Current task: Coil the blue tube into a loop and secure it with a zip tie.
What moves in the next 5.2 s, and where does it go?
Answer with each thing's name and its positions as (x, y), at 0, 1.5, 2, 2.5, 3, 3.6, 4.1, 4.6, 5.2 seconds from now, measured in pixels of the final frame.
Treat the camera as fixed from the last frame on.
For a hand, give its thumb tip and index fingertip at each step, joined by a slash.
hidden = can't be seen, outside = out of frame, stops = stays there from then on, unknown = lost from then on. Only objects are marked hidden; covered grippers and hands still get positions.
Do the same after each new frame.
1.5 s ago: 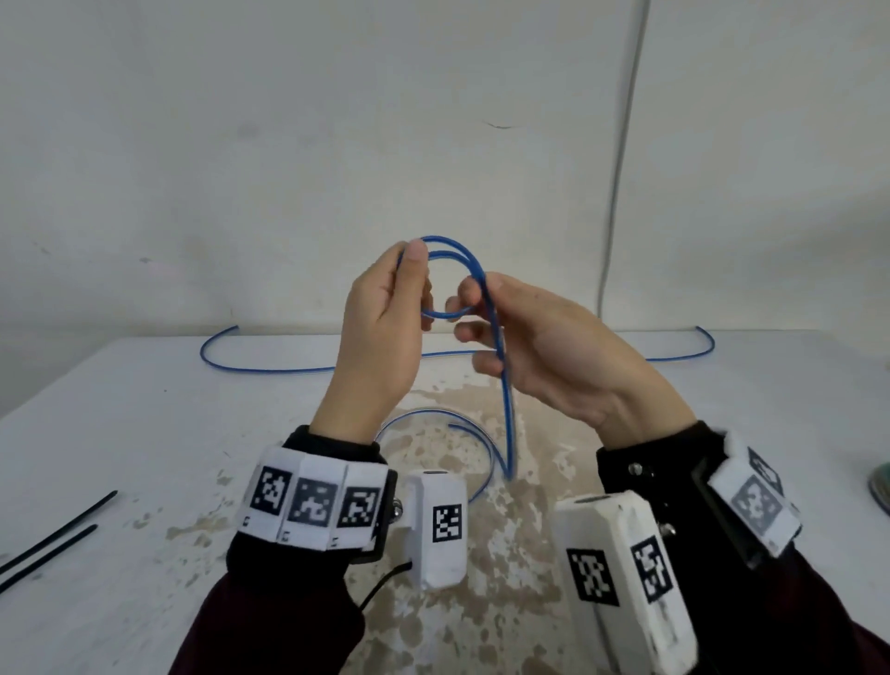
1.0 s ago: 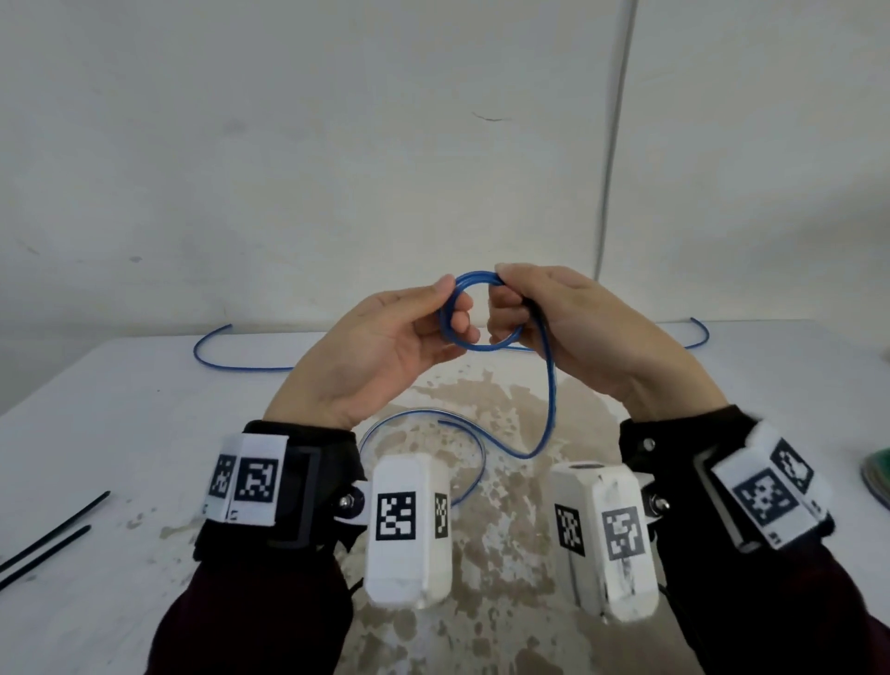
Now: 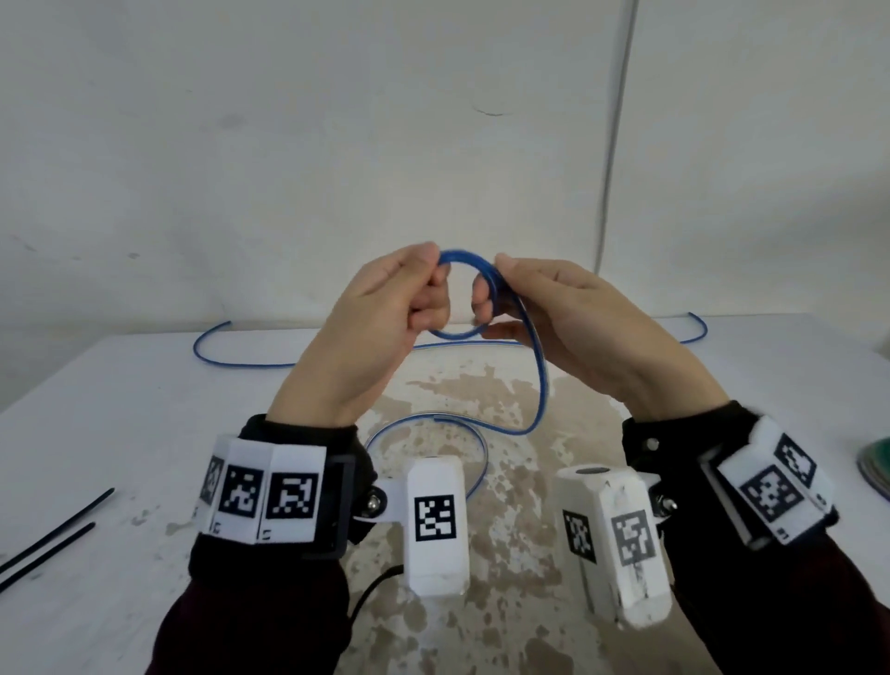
blue tube: (476, 292) (478, 279) (475, 285) (472, 285) (472, 305) (467, 296) (464, 297) (472, 299) (485, 316)
left hand: (429, 248)/(436, 290) (428, 231)/(439, 274) (428, 224)/(431, 286) (427, 224)/(426, 287) (455, 250)/(445, 309) (444, 237)/(449, 298) (442, 227)/(429, 290) (452, 236)/(430, 298) (470, 254)/(453, 312)
right hand: (494, 259)/(477, 308) (492, 251)/(475, 293) (495, 246)/(456, 293) (492, 249)/(462, 297) (492, 256)/(493, 311) (491, 246)/(476, 305) (498, 247)/(484, 302) (504, 244)/(509, 301) (494, 245)/(516, 305)

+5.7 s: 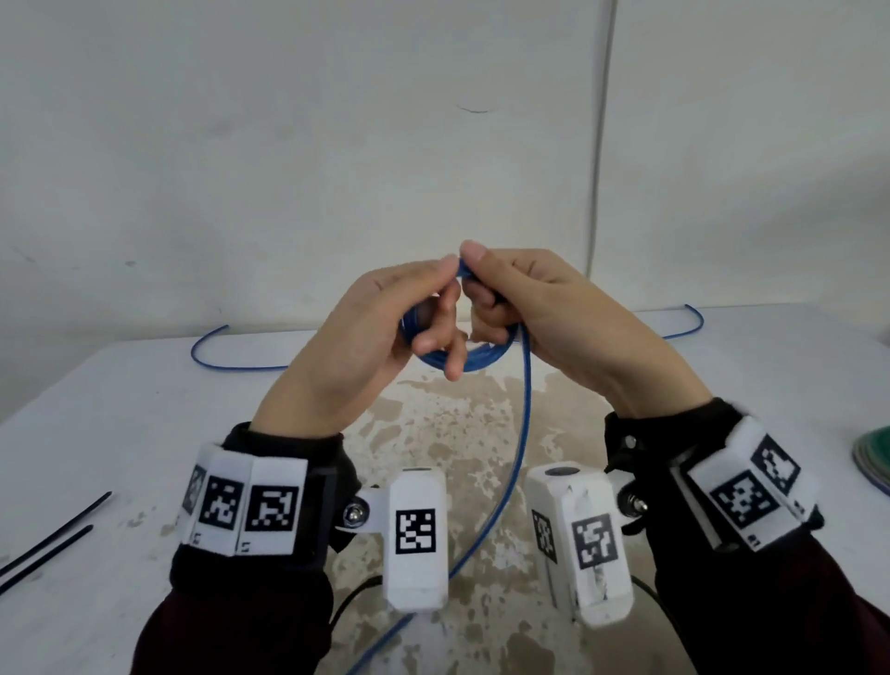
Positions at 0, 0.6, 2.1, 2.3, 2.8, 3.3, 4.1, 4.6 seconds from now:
blue tube: (462, 317) (454, 286) (418, 276) (434, 315) (451, 352) (450, 324) stops
left hand: (444, 260)/(439, 315) (414, 249)/(424, 294) (367, 223)/(383, 274) (422, 253)/(414, 312) (450, 292)/(446, 351) (448, 274)/(425, 328) (432, 255)/(421, 318) (440, 268)/(418, 318)
right hand: (465, 245)/(493, 300) (488, 225)/(480, 284) (457, 255)/(436, 291) (460, 259)/(455, 307) (454, 279)/(462, 339) (469, 252)/(467, 315) (459, 247)/(451, 307) (458, 255)/(457, 309)

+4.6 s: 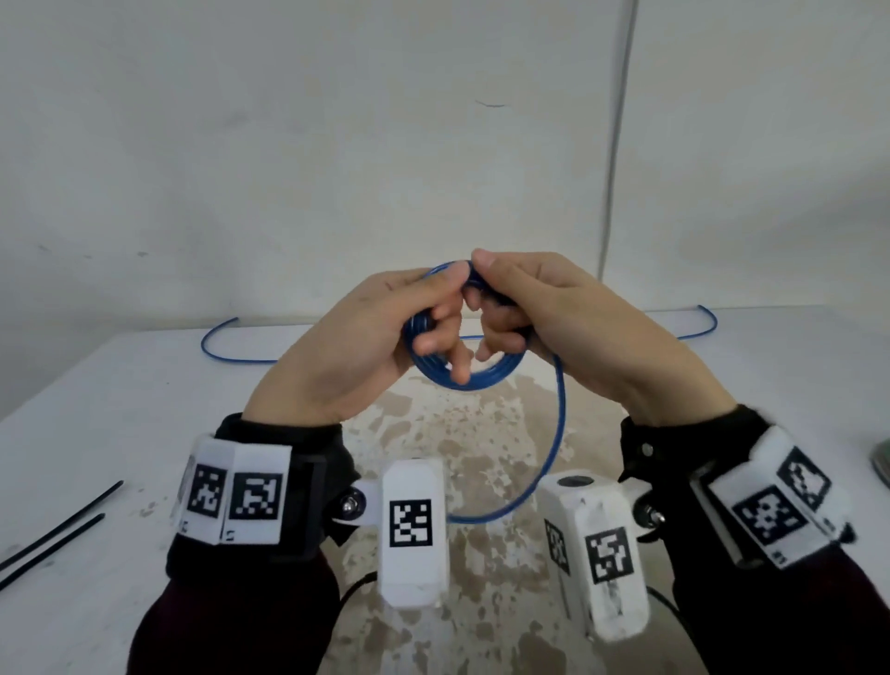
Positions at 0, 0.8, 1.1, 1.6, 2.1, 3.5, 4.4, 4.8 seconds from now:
blue tube: (466, 326) (471, 299) (460, 300) (477, 314) (429, 274) (452, 297) (451, 289) (416, 266)
left hand: (460, 262)/(437, 313) (441, 246)/(446, 306) (430, 231)/(419, 293) (455, 258)/(452, 309) (380, 217)/(388, 269) (428, 238)/(414, 293) (409, 225)/(421, 284) (364, 203)/(391, 265)
right hand: (478, 249)/(475, 305) (493, 231)/(497, 292) (489, 237)/(454, 277) (495, 243)/(475, 294) (468, 268)/(449, 295) (493, 246)/(457, 292) (494, 241)/(449, 278) (476, 249)/(445, 274)

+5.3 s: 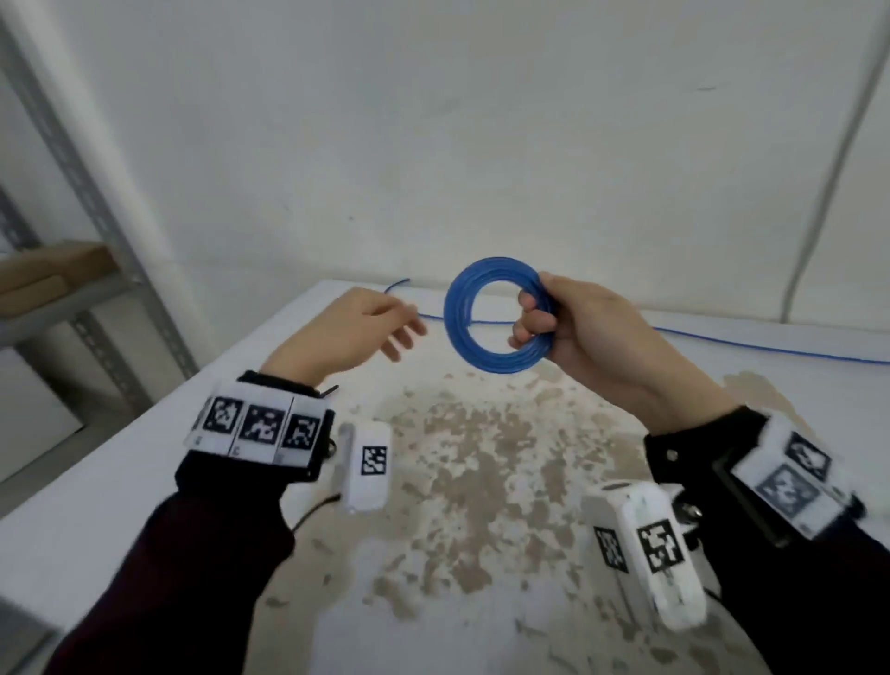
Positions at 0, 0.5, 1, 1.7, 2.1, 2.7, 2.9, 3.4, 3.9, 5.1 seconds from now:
blue tube: (499, 315) (395, 334) (435, 313) (644, 246) (618, 276) (611, 327) (609, 321) (601, 313) (584, 310) (588, 307)
black zip tie: (365, 353) (352, 337) (343, 325) (654, 276) (661, 297) (595, 280) (638, 304) (631, 280) (616, 260) (634, 255)
left hand: (417, 303)/(426, 334) (316, 387)/(315, 384) (362, 289)/(354, 289) (629, 319)/(641, 281) (620, 285)/(628, 269) (557, 257)/(565, 252) (593, 262)/(610, 270) (606, 257)/(609, 276) (586, 250)/(588, 266) (594, 243)/(604, 249)
right hand: (542, 275)/(527, 305) (434, 295)/(416, 322) (472, 274)/(456, 302) (703, 208)/(677, 242) (662, 228)/(650, 265) (632, 270)/(635, 318) (629, 267)/(633, 315) (629, 262)/(616, 309) (608, 270)/(604, 275) (620, 259)/(643, 290)

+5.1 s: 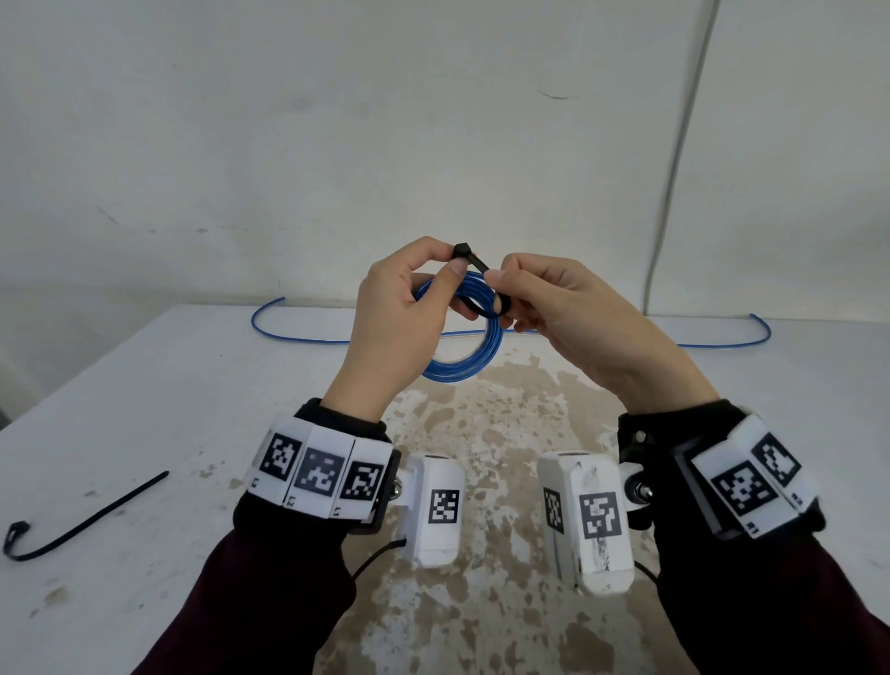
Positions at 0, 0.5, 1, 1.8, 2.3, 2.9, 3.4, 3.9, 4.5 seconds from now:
blue tube: (458, 328) (458, 332) (452, 328) (499, 375) (479, 385) (520, 396) (495, 334) (465, 278) (460, 297)
black zip tie: (481, 281) (482, 285) (475, 282) (545, 291) (506, 329) (559, 350) (494, 271) (454, 220) (441, 241)
left hand: (456, 258)/(469, 264) (456, 263)/(470, 268) (460, 263)/(472, 265) (509, 300)/(524, 335) (490, 313)/(516, 332) (566, 325)/(556, 361) (472, 265)/(526, 276) (416, 224)/(444, 238) (427, 240)/(466, 235)
right hand: (484, 276)/(508, 310) (481, 280)/(505, 311) (477, 277)/(489, 313) (577, 221)/(597, 237) (537, 224)/(543, 263) (581, 187)/(581, 241) (542, 237)/(501, 270) (514, 281)/(481, 280) (504, 299)/(479, 304)

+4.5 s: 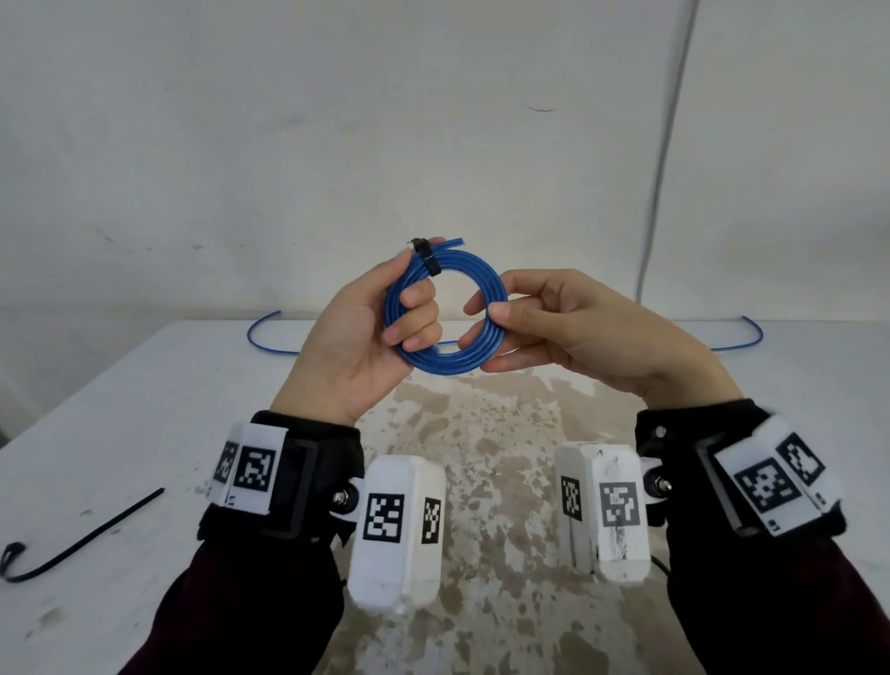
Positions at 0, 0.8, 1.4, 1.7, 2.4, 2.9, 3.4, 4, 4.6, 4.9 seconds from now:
blue tube: (445, 310) (463, 384) (525, 375) (830, 452) outside outside hidden hidden hidden outside
black zip tie: (426, 256) (496, 280) (542, 288) outside outside outside outside stops
left hand: (412, 255)/(449, 250) (466, 308)/(498, 324) (538, 288)/(542, 314) (720, 336)/(755, 365) (788, 449)/(812, 455) (774, 448)/(800, 454) (772, 448)/(797, 454) (775, 447)/(800, 453) (758, 394)/(780, 407) (717, 339)/(712, 329)
right hand: (489, 311)/(464, 316) (490, 287)/(502, 296) (554, 292)/(522, 330) (885, 395)/(848, 375) outside outside outside outside (885, 366)/(881, 377) (795, 382)/(796, 389)

